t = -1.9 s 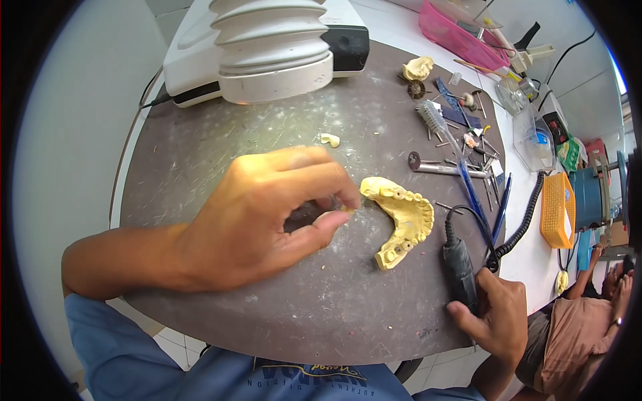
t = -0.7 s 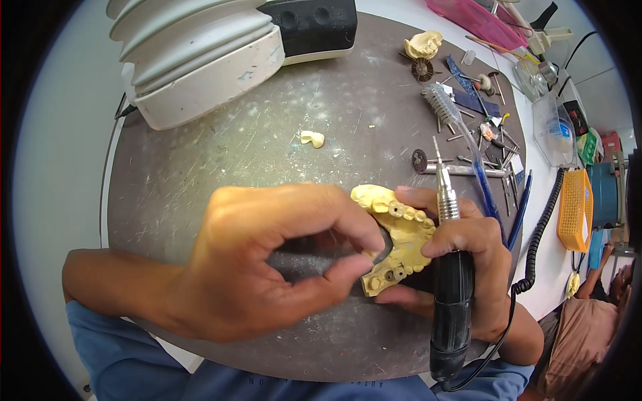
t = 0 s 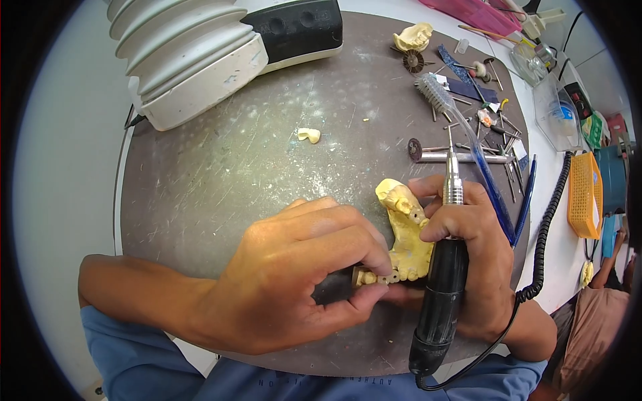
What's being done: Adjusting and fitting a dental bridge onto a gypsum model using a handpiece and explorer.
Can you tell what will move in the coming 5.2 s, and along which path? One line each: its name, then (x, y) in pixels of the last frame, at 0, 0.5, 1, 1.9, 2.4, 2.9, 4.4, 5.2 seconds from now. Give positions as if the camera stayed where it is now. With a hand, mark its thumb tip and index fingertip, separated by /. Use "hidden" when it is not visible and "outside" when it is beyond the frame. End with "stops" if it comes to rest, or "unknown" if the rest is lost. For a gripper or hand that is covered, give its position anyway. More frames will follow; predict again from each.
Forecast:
black and silver dental handpiece: (446, 266) (448, 266) (445, 264) (459, 273) (459, 275) (457, 275) (491, 262) (484, 260)
yellow gypsum dental arch model: (410, 246) (412, 247) (408, 243) (415, 256) (415, 263) (413, 259) (426, 220) (425, 228)
small tooth-coloured dental crown piece: (384, 279) (384, 277) (384, 272) (377, 278) (376, 280) (379, 277) (392, 237) (399, 244)
left hand: (367, 288)/(381, 271) (367, 288)/(377, 264) (364, 282)/(376, 265) (364, 283)/(372, 268) (360, 283)/(372, 269) (359, 282)/(372, 262) (381, 253)/(385, 238) (385, 262)/(382, 245)
right hand: (381, 288)/(430, 225) (384, 288)/(432, 228) (383, 284)/(430, 226) (387, 288)/(440, 238) (390, 288)/(443, 243) (387, 288)/(439, 236) (399, 294)/(470, 194) (390, 285)/(466, 190)

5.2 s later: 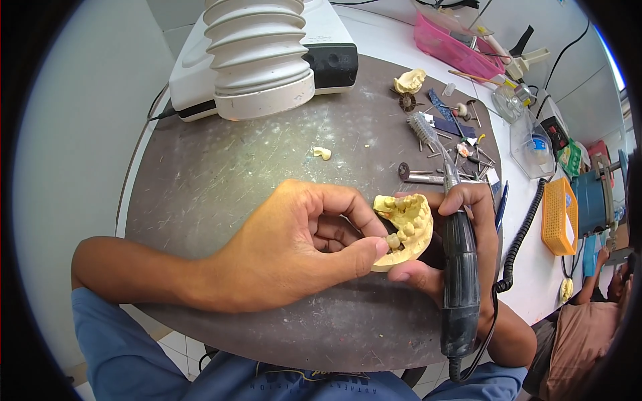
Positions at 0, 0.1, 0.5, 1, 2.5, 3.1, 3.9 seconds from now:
black and silver dental handpiece: (460, 256) (460, 256) (460, 258) (459, 260) (443, 272) stops
yellow gypsum dental arch model: (411, 231) (412, 231) (413, 234) (412, 235) (395, 254) (394, 254) (387, 246)
small tooth-coloured dental crown piece: (390, 243) (388, 244) (385, 245) (387, 248) (365, 265) (366, 266) (359, 207)
left hand: (379, 256)/(375, 245) (379, 256)/(373, 244) (380, 253)/(376, 242) (377, 257)/(368, 246) (342, 273)/(360, 248) (343, 274)/(360, 257) (357, 228)/(366, 205)
right hand: (383, 277)/(444, 202) (383, 277)/(443, 203) (381, 277)/(442, 205) (377, 280)/(443, 210) (374, 295)/(427, 235) (375, 294)/(425, 234) (380, 290)/(429, 228)

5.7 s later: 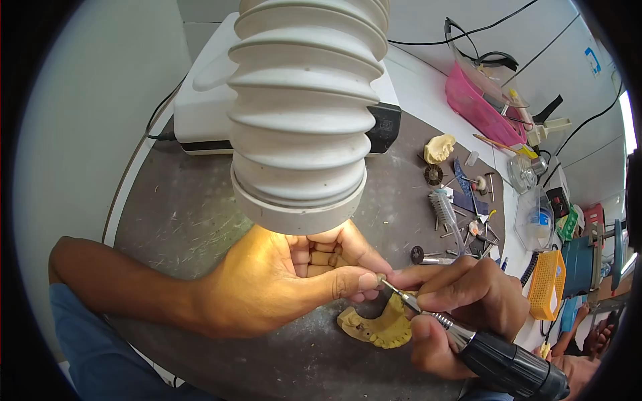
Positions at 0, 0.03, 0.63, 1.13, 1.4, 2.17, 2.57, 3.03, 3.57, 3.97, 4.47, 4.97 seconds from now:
black and silver dental handpiece: (481, 352) (481, 352) (484, 350) (488, 344) (489, 343) (503, 332) (487, 340) (488, 344) (485, 341) (486, 341) (485, 342) (494, 345)
left hand: (368, 284)/(380, 271) (369, 285)/(379, 271) (370, 289)/(379, 280) (371, 290)/(378, 280) (371, 290)/(378, 280) (372, 281)/(380, 276) (372, 282)/(382, 279) (374, 285)/(382, 283) (375, 289)/(380, 284) (375, 286)/(380, 284) (373, 287)/(378, 285) (375, 285)/(383, 279)
right hand: (402, 329)/(433, 299) (401, 329)/(431, 300) (396, 324)/(426, 298) (402, 315)/(424, 295) (401, 317)/(423, 299) (428, 313)/(446, 292) (410, 314)/(428, 295) (400, 314)/(425, 298) (404, 316)/(427, 299) (404, 311)/(429, 299) (404, 315)/(426, 301) (415, 319)/(438, 304)

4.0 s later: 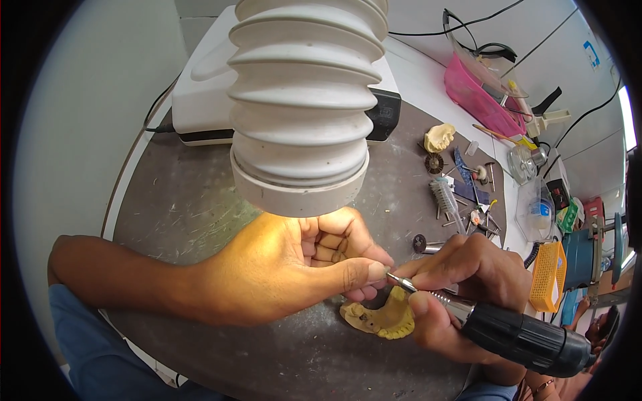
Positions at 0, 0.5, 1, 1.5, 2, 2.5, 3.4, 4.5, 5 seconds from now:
black and silver dental handpiece: (492, 328) (490, 329) (500, 332) (492, 334) (492, 332) (493, 340) (484, 336) (514, 324) (502, 318)
small tooth-coloured dental crown piece: (387, 270) (388, 273) (386, 271) (387, 271) (389, 276) (388, 276) (387, 272) (382, 258) (378, 258)
left hand: (378, 273)/(383, 272) (376, 275)/(381, 273) (378, 273)/(385, 267) (379, 276)/(388, 270) (380, 279)/(388, 275) (380, 277)/(387, 273) (380, 274)/(387, 273) (378, 260)/(388, 254) (374, 270)/(384, 246)
right hand: (408, 299)/(433, 286) (408, 303)/(430, 288) (420, 307)/(443, 291) (415, 308)/(438, 290) (408, 306)/(429, 291) (410, 317)/(434, 301) (405, 311)/(429, 294) (464, 300)/(476, 277) (445, 291)/(458, 269)

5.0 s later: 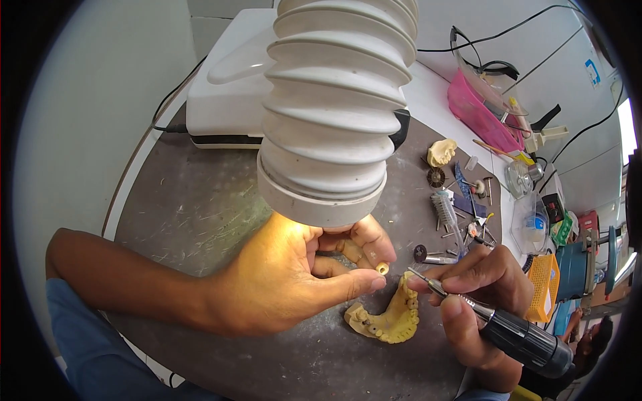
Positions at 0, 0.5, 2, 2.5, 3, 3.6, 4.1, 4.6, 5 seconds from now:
black and silver dental handpiece: (499, 326) (494, 324) (482, 340) (485, 336) (479, 342) (477, 343) (485, 346) (481, 348) (479, 346)
small tooth-coloured dental crown piece: (382, 269) (383, 264) (393, 274) (392, 282) (391, 281) (391, 281) (395, 279) (391, 280) (393, 284)
left hand: (378, 280)/(388, 257) (379, 281)/(391, 258) (384, 271)/(390, 269) (383, 277)/(386, 278) (382, 273)/(385, 277) (383, 273)/(386, 276) (383, 270)/(388, 273) (384, 275)/(387, 276) (386, 278)/(386, 279)
right hand: (446, 300)/(458, 280) (442, 298)/(454, 277) (407, 314)/(427, 291) (404, 316)/(422, 296) (400, 319)/(420, 299) (406, 315)/(424, 299) (421, 328)/(439, 304) (416, 332)/(436, 306) (409, 321)/(426, 303)

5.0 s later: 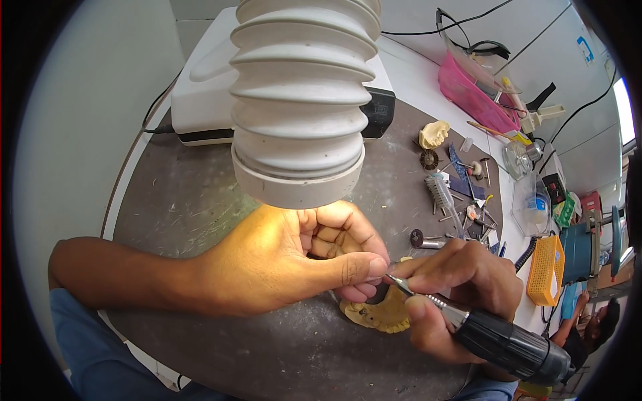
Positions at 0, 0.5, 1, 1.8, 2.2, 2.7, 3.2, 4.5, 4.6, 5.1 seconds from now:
black and silver dental handpiece: (481, 333) (482, 328) (481, 330) (481, 333) (487, 320) (475, 332) (473, 328) (526, 295) (512, 290) (514, 252)
small tooth-coloured dental crown piece: (387, 270) (387, 266) (386, 268) (384, 273) (383, 265) (385, 268) (387, 267) (367, 238) (364, 238) (371, 234)
left hand: (379, 263)/(380, 265) (377, 259)/(380, 261) (377, 261)/(379, 263) (377, 265)/(377, 268) (373, 258)/(380, 262) (377, 259)/(378, 265) (380, 257)/(380, 263) (368, 235)/(371, 229) (365, 234)/(369, 229) (369, 235)/(382, 220)
right hand: (406, 308)/(423, 288) (398, 306)/(418, 279) (402, 304)/(421, 285) (404, 309)/(423, 292) (420, 307)/(434, 280) (402, 308)/(420, 284) (400, 303)/(418, 283) (508, 307)/(515, 287) (497, 303)/(509, 283) (476, 261)/(488, 244)

